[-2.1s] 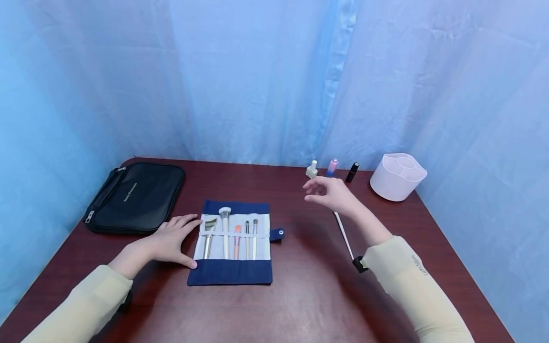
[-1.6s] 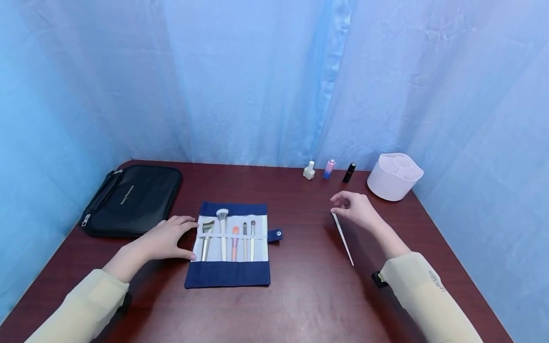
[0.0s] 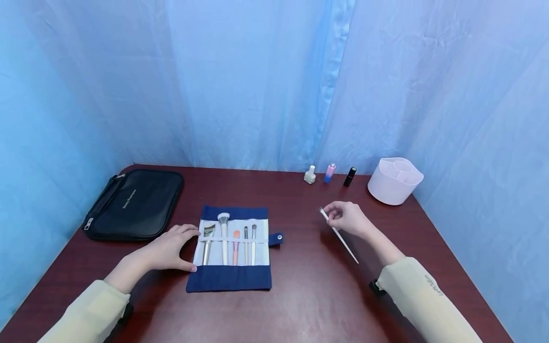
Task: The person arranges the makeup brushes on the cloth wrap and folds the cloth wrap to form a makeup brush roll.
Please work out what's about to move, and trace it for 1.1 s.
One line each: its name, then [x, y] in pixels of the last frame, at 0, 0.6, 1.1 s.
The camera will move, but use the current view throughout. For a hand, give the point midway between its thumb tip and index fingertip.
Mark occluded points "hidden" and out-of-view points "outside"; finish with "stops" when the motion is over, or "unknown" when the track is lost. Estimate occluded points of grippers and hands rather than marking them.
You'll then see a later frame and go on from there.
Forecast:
thin white makeup brush: [340, 236] [319, 218] [285, 205]
right hand: [330, 216] [314, 196] [289, 181]

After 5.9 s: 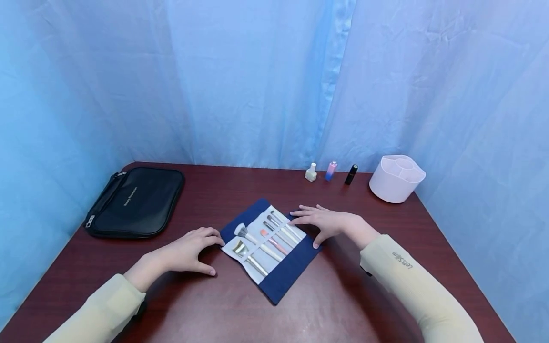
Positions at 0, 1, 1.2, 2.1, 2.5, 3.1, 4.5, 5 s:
navy cloth brush wrap: [269, 248] [268, 249] [268, 248] [264, 245] [267, 245] [267, 242] [266, 235] [266, 233]
thin white makeup brush: [287, 227] [286, 228] [286, 227] [275, 220] [271, 219] [267, 215] stops
left hand: [226, 256] [237, 229] [236, 230] [237, 241] [237, 248] [237, 251] [233, 247] [231, 237]
right hand: [305, 234] [303, 246] [302, 246] [297, 236] [296, 232] [295, 229] [306, 241] [303, 233]

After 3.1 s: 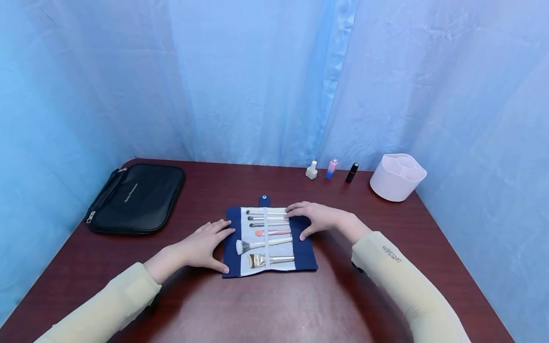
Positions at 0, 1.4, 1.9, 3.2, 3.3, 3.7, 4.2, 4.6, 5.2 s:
navy cloth brush wrap: [268, 240] [266, 233] [267, 231] [267, 229] [267, 228] [266, 219] [266, 214] [266, 214] [268, 226]
left hand: [238, 248] [233, 244] [232, 234] [242, 245] [241, 242] [240, 218] [241, 206] [242, 206] [248, 216]
right hand: [296, 227] [306, 239] [303, 231] [303, 237] [303, 236] [300, 217] [297, 207] [295, 207] [298, 218]

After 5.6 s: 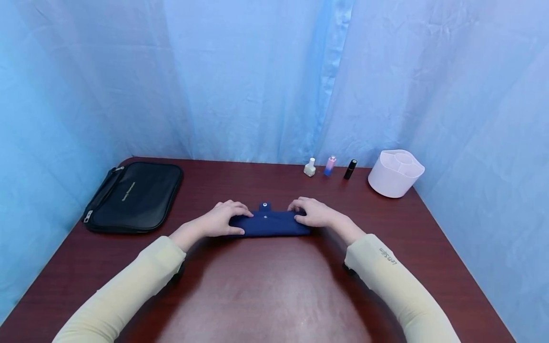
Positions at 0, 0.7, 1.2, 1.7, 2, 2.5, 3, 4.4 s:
right hand: [295, 213] [272, 209] [269, 214] stops

